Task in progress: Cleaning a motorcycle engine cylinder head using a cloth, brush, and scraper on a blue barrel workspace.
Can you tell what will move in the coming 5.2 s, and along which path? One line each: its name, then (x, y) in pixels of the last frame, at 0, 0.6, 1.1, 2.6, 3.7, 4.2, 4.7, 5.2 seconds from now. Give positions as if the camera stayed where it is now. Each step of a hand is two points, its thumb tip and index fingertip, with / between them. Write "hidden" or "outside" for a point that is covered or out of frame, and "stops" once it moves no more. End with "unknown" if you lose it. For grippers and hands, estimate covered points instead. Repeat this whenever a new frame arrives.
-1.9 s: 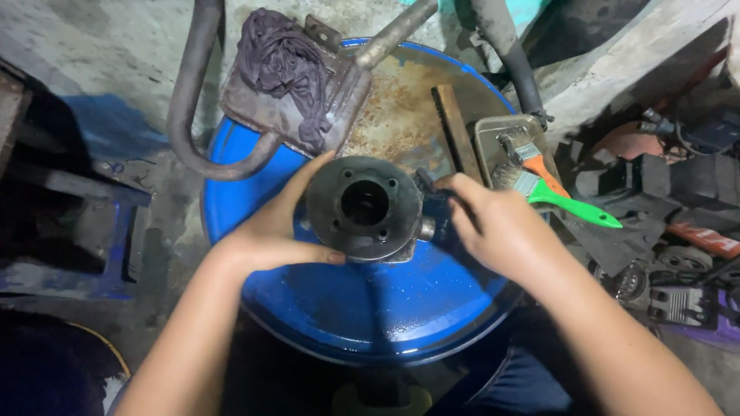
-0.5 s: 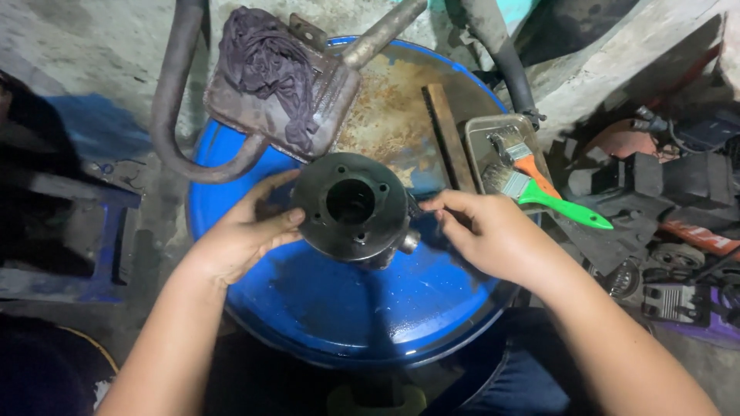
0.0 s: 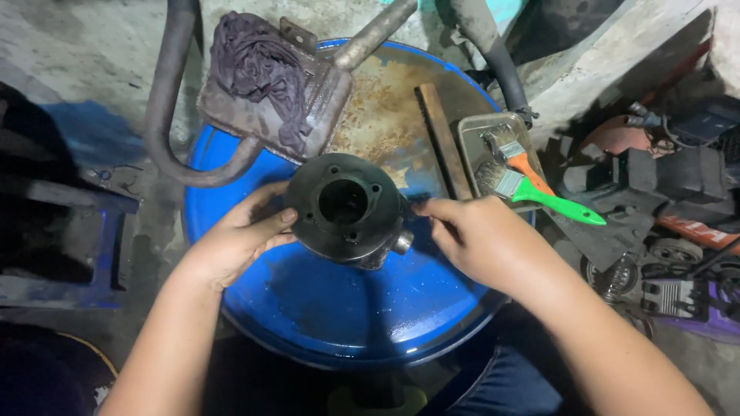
small black scrub brush: (421, 209) (414, 193) (410, 191) (417, 258) (412, 264) (417, 249) (418, 242) (418, 254)
right hand: (434, 222)/(422, 219) (423, 206)/(405, 195) (422, 200)/(403, 190) (446, 289)/(418, 260) (437, 288)/(414, 266) (447, 278)/(426, 255) (448, 272)/(425, 245) (446, 273)/(420, 250)

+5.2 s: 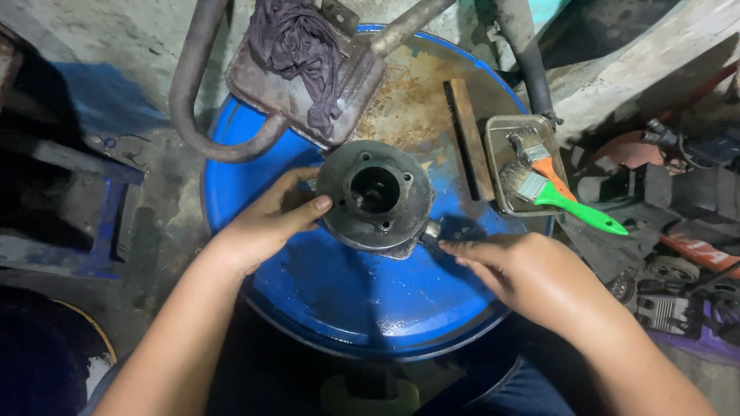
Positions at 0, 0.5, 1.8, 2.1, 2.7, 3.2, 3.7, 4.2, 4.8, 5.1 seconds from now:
small black scrub brush: (441, 248) (450, 229) (399, 248) (427, 201) (401, 226) (391, 243) (398, 229) (403, 241) (343, 226) (351, 221)
left hand: (327, 200)/(328, 172) (327, 200)/(329, 172) (333, 220)/(327, 189) (335, 225)/(328, 194) (325, 209)/(323, 196) (314, 194)/(323, 195) (318, 201)/(320, 204) (309, 213)/(313, 194) (307, 228)/(319, 192) (296, 232)/(322, 191)
right hand: (468, 270)/(442, 245) (475, 258)/(455, 236) (430, 283)/(408, 259) (450, 229)/(430, 197) (433, 257)/(404, 223) (424, 276)/(396, 242) (433, 265)/(405, 231) (434, 279)/(410, 244) (380, 265)/(350, 224) (392, 253)/(355, 217)

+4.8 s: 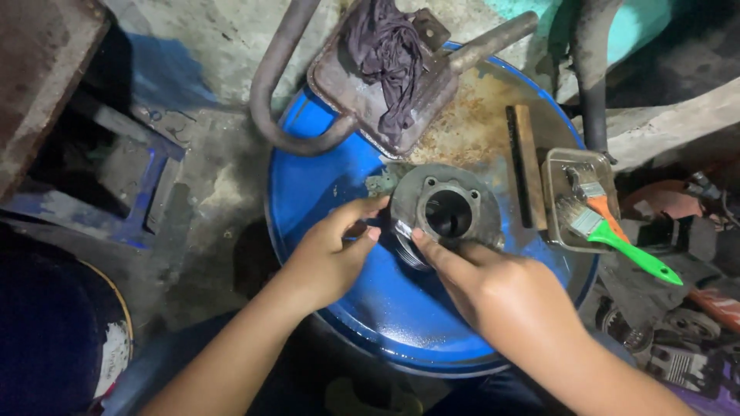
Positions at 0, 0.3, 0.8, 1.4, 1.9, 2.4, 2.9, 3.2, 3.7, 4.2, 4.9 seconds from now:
small black scrub brush: (410, 236) (417, 232) (399, 217) (439, 170) (464, 172) (494, 207) (486, 195) (487, 226) (506, 207) (475, 226) (474, 220)
left hand: (374, 231)/(385, 198) (362, 234)/(389, 197) (375, 217)/(388, 198) (368, 226)/(386, 195) (376, 220)/(386, 197) (379, 206)/(376, 214) (380, 212)/(382, 212) stops
right hand: (441, 279)/(419, 234) (453, 269)/(423, 228) (425, 249)/(402, 218) (466, 192)/(455, 177) (491, 200)/(472, 177) (511, 235)/(497, 202) (507, 233)/(492, 194) (507, 258)/(498, 231) (521, 233)/(531, 228) (502, 249)/(495, 238) (496, 242)/(491, 233)

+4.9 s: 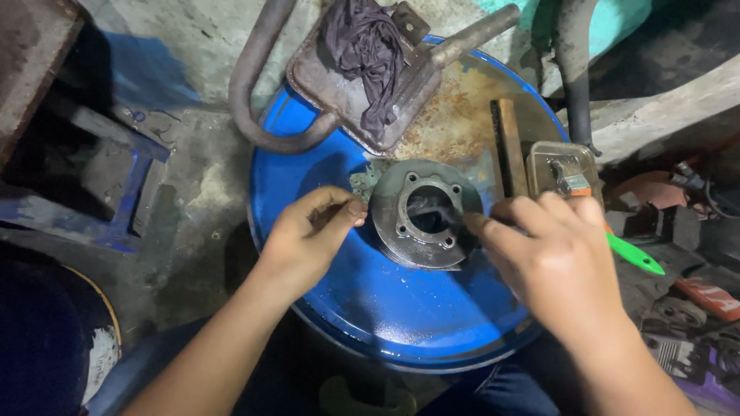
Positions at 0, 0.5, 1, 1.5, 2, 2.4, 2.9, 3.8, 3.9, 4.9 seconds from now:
small black scrub brush: (458, 215) (502, 189) (516, 206) (508, 217) (479, 253) (471, 253) (459, 261) (490, 238) (494, 232) (445, 188)
right hand: (480, 236)/(475, 227) (526, 203)/(520, 183) (533, 214)/(541, 224) (528, 226)/(525, 223) (498, 266)/(511, 274) (490, 269)/(495, 272) (479, 277)/(486, 283) (510, 249)/(524, 259) (511, 244)/(510, 242) (455, 198)/(468, 210)

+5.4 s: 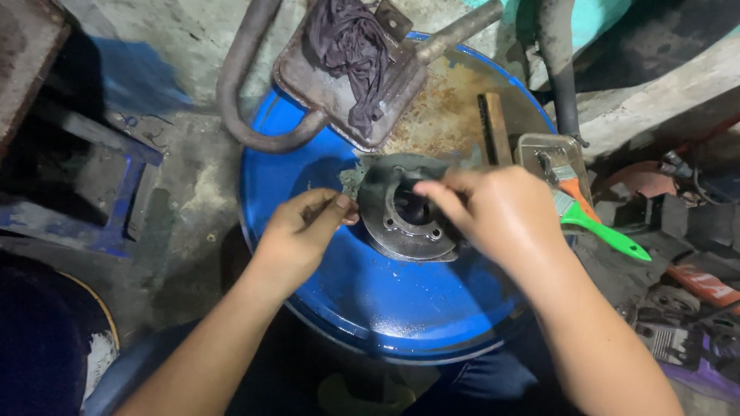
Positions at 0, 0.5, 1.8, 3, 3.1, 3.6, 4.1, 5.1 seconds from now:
small black scrub brush: (416, 178) (442, 179) (485, 202) (421, 241) (408, 241) (436, 252) (515, 234) (611, 207)
left hand: (346, 199)/(359, 205) (346, 200)/(360, 208) (349, 203)/(361, 211) (349, 201)/(360, 215) (351, 200)/(362, 215) (344, 200)/(357, 215) (346, 197)/(343, 190) (387, 117)/(402, 122)
right hand: (427, 188)/(447, 197) (460, 186)/(477, 195) (505, 213)/(525, 236) (449, 253)/(473, 257) (432, 254)/(458, 259) (456, 271)/(469, 268) (528, 252)/(530, 254) (512, 284)/(544, 291)

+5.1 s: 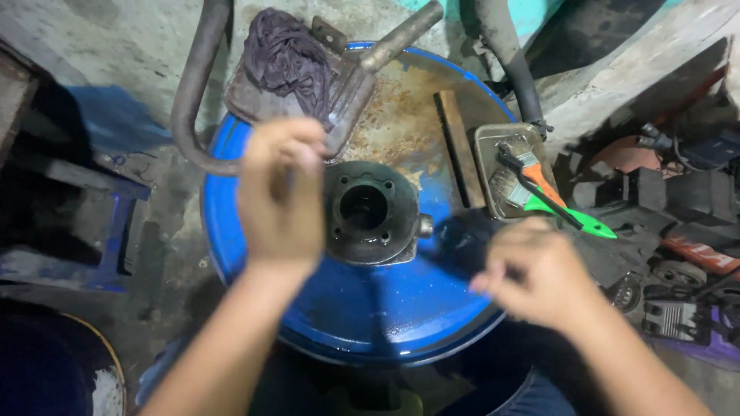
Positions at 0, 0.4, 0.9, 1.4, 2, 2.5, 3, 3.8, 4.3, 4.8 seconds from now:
dark purple cloth: (288, 62) (288, 62) (288, 62) (288, 62) (288, 62) (288, 62) (288, 62) (287, 52) (362, 80) (395, 122)
left hand: (296, 137)/(320, 139) (445, 388)/(509, 304) (406, 232)/(490, 235) (342, 126)/(432, 140) (429, 209)/(408, 202) (387, 188)/(435, 135) (298, 70)/(415, 69) (265, 36)/outside (309, 70)/(276, 1) (309, 138)/(282, 107)
right hand: (469, 282)/(503, 285) outside/(377, 381) (463, 311)/(384, 262) (434, 215)/(341, 179) (501, 123)/(426, 207) (503, 141)/(339, 121) (418, 189)/(350, 105) (429, 157)/(417, 127) (428, 152)/(435, 128) (511, 119)/(510, 108)

